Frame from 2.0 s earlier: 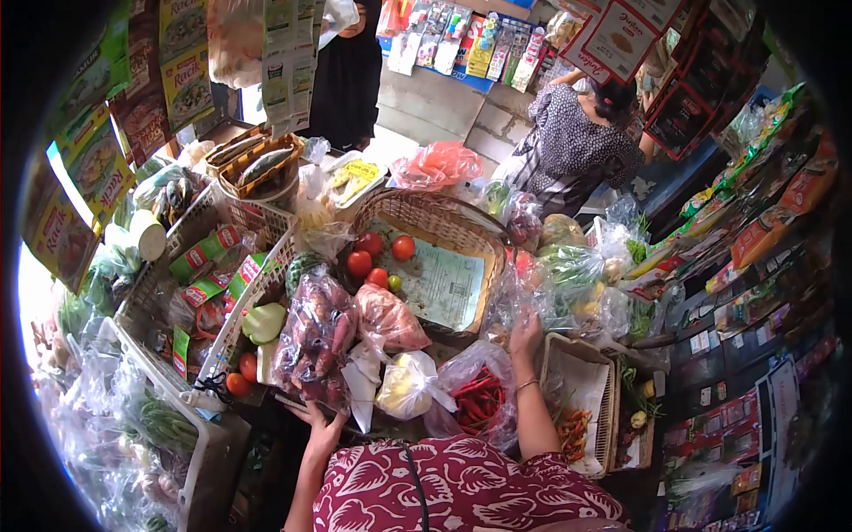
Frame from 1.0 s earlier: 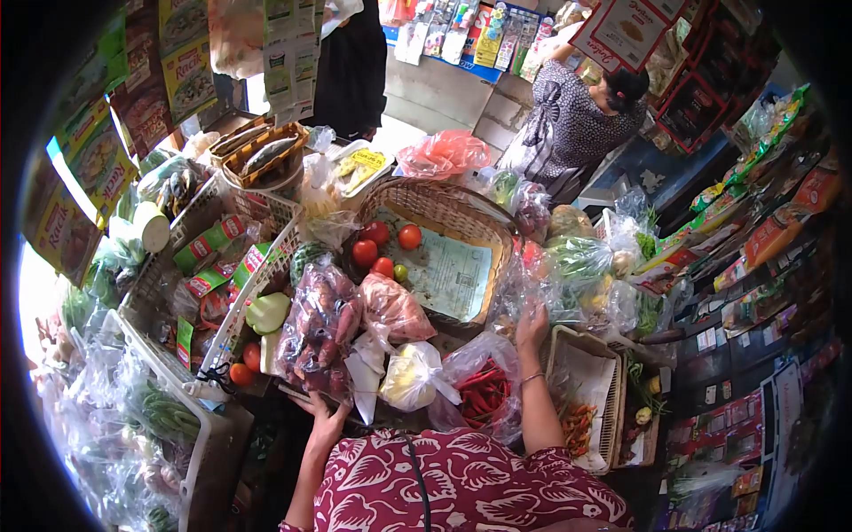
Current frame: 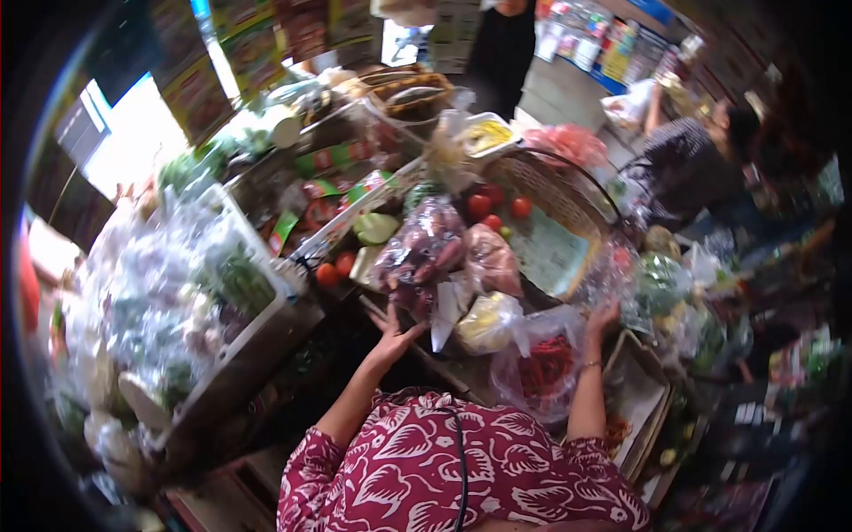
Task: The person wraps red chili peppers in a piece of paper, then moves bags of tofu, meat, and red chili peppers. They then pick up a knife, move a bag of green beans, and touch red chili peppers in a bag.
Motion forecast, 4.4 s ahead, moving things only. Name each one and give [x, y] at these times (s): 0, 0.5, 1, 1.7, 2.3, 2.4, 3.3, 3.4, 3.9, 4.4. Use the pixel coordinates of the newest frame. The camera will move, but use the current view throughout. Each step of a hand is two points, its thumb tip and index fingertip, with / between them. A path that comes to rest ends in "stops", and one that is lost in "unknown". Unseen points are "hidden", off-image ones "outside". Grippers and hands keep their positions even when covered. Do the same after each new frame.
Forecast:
wooden-handled knife: hidden hidden hidden hidden [565, 206] [565, 206] [523, 164] [524, 172] [672, 332] [714, 457]
left hand: [423, 322]/[387, 296] [424, 321]/[392, 294] [425, 322]/[391, 298] [421, 325]/[395, 299] [424, 323]/[393, 293] [423, 324]/[391, 294] [424, 325]/[400, 293] [425, 325]/[401, 294] [419, 327]/[390, 300] [399, 322]/[405, 301]
right hand: [605, 295]/[609, 291] [605, 296]/[608, 297] [606, 294]/[608, 297] [650, 282]/[650, 281] [575, 209]/[588, 195] [567, 202]/[581, 189] [520, 181]/[524, 168] [521, 191]/[522, 175] [634, 319]/[662, 304] [714, 471]/[731, 479]

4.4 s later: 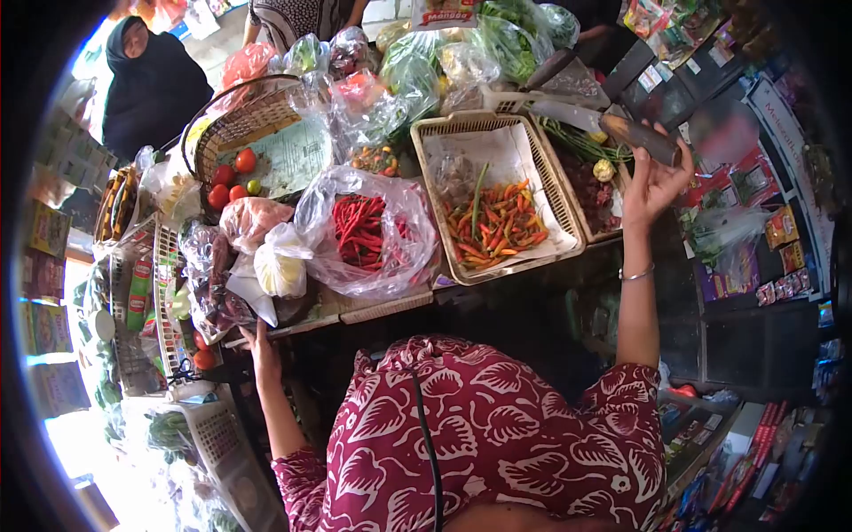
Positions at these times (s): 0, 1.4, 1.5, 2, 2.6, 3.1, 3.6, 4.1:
wooden-handled knife: [612, 129] [500, 73] stops
left hand: [268, 327]/[256, 310] [256, 315]/[232, 321] [257, 314]/[233, 322] [258, 332]/[238, 324] [181, 433]/[183, 433] [175, 428]/[183, 435] [174, 429]/[183, 437] [167, 434]/[181, 439]
right hand: [641, 143]/[677, 132] [417, 119]/[413, 115] [395, 142]/[392, 138] [386, 155]/[385, 151] [383, 157]/[384, 154] [378, 153]/[384, 155] [379, 160]/[381, 158] [375, 163]/[379, 164]

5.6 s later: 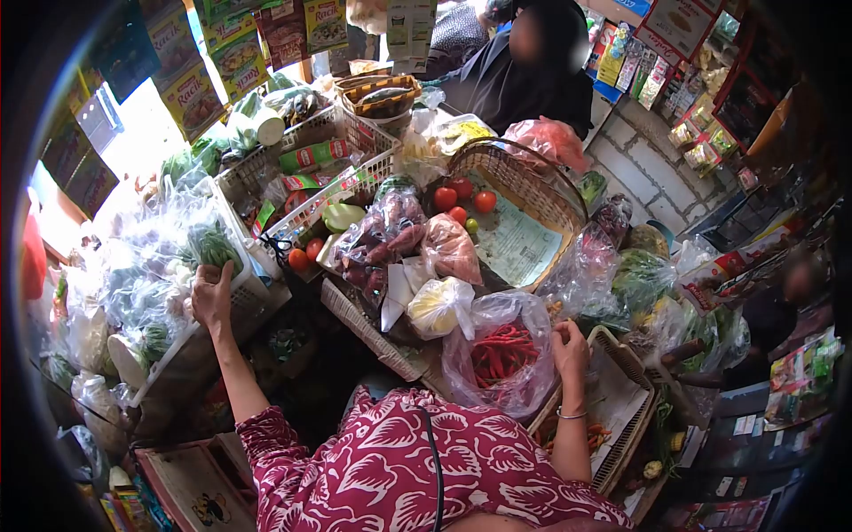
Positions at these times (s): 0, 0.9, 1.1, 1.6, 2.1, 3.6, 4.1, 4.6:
plastic bag of long red chili peppers: [499, 355] [499, 355] [499, 355] [499, 355] [499, 355] [499, 355] [485, 378] [492, 371]
clear bag of small orange and green produce: [572, 285] [572, 285] [572, 285] [572, 285] [572, 285] [572, 285] [572, 285] [513, 293]
left hand: [228, 260]/[217, 272] [216, 248]/[199, 257] [213, 249]/[201, 256] [205, 252]/[196, 257] [201, 258]/[200, 261] [199, 262]/[200, 260] stops
right hand: [556, 328]/[559, 328] [556, 328]/[559, 328] [556, 328]/[559, 327] [557, 328]/[559, 328] [556, 328]/[559, 328] [486, 282]/[473, 250] [519, 395]/[510, 390] [522, 321]/[526, 311]

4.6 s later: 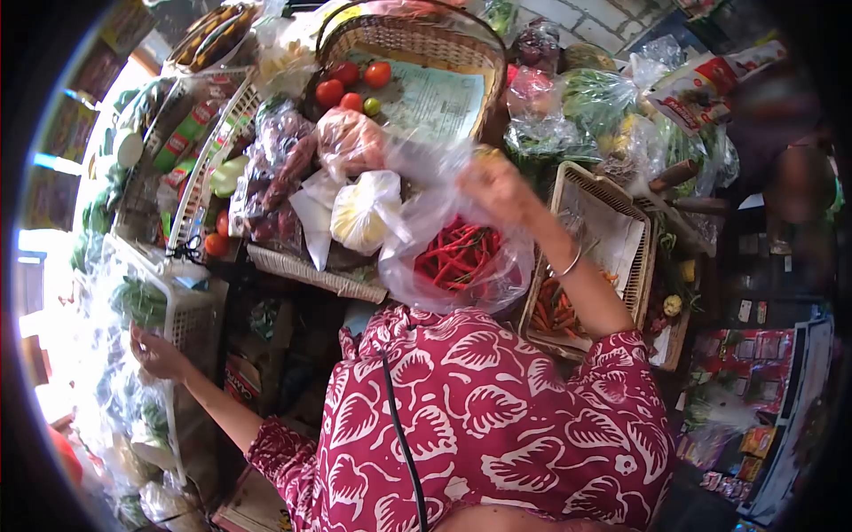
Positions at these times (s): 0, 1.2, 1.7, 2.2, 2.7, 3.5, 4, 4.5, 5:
plastic bag of long red chili peppers: [459, 254] [459, 254] [459, 254] [459, 254] [459, 254] [459, 254] [459, 254] [460, 246] [478, 199]
clear bag of small orange and green produce: [446, 160] [449, 174] [449, 174] [449, 174] [438, 171] [526, 147] [496, 141] stops
clear bag of green beans: [552, 136] [540, 115] [561, 118] [563, 126] stops
right hand: [466, 190]/[468, 176] [530, 123]/[564, 99] [570, 102]/[583, 101] [526, 162]/[530, 154] [474, 179]/[473, 172] [549, 103]/[544, 113] [511, 174]/[516, 172] [526, 195]/[523, 185] [469, 262]/[447, 248]

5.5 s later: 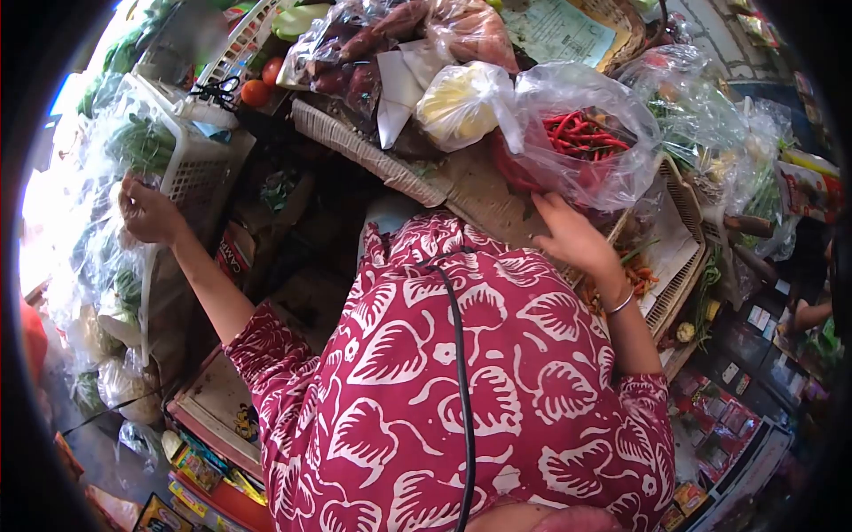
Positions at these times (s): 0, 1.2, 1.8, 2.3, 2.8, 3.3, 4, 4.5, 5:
left hand: [128, 180]/[133, 170] [128, 178]/[133, 166] [130, 177]/[133, 168] [131, 174]/[132, 167] [131, 174]/[131, 169] [134, 175]/[132, 168] [145, 170]/[139, 161] [151, 155]/[142, 153] [159, 150]/[151, 152]
right hand: [538, 227]/[533, 194] [489, 195]/[474, 167] [448, 184]/[439, 167] [460, 193]/[445, 177] [470, 187]/[465, 180] [480, 204]/[467, 193] [483, 185]/[483, 179] [538, 351]/[532, 340] [680, 393]/[690, 396]

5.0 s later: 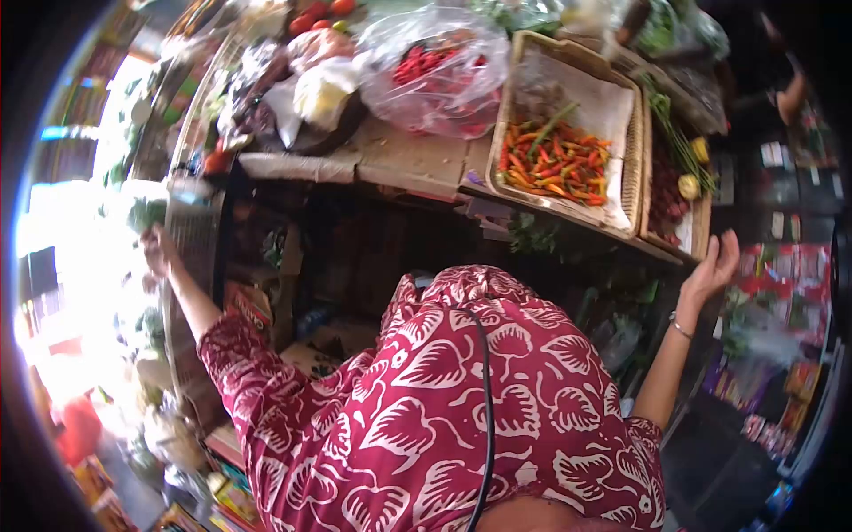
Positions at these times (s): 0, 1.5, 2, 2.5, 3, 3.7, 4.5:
left hand: [160, 221]/[156, 227] [161, 220]/[148, 223] [157, 218]/[147, 224] [146, 214]/[149, 229] [138, 221]/[146, 229] [138, 232]/[147, 236] [136, 231]/[147, 233]
right hand: [711, 235]/[726, 233] [400, 195]/[398, 192] [376, 236]/[377, 232] [371, 183]/[367, 179] [363, 175]/[361, 177] [360, 168]/[358, 175] [359, 166]/[358, 172]

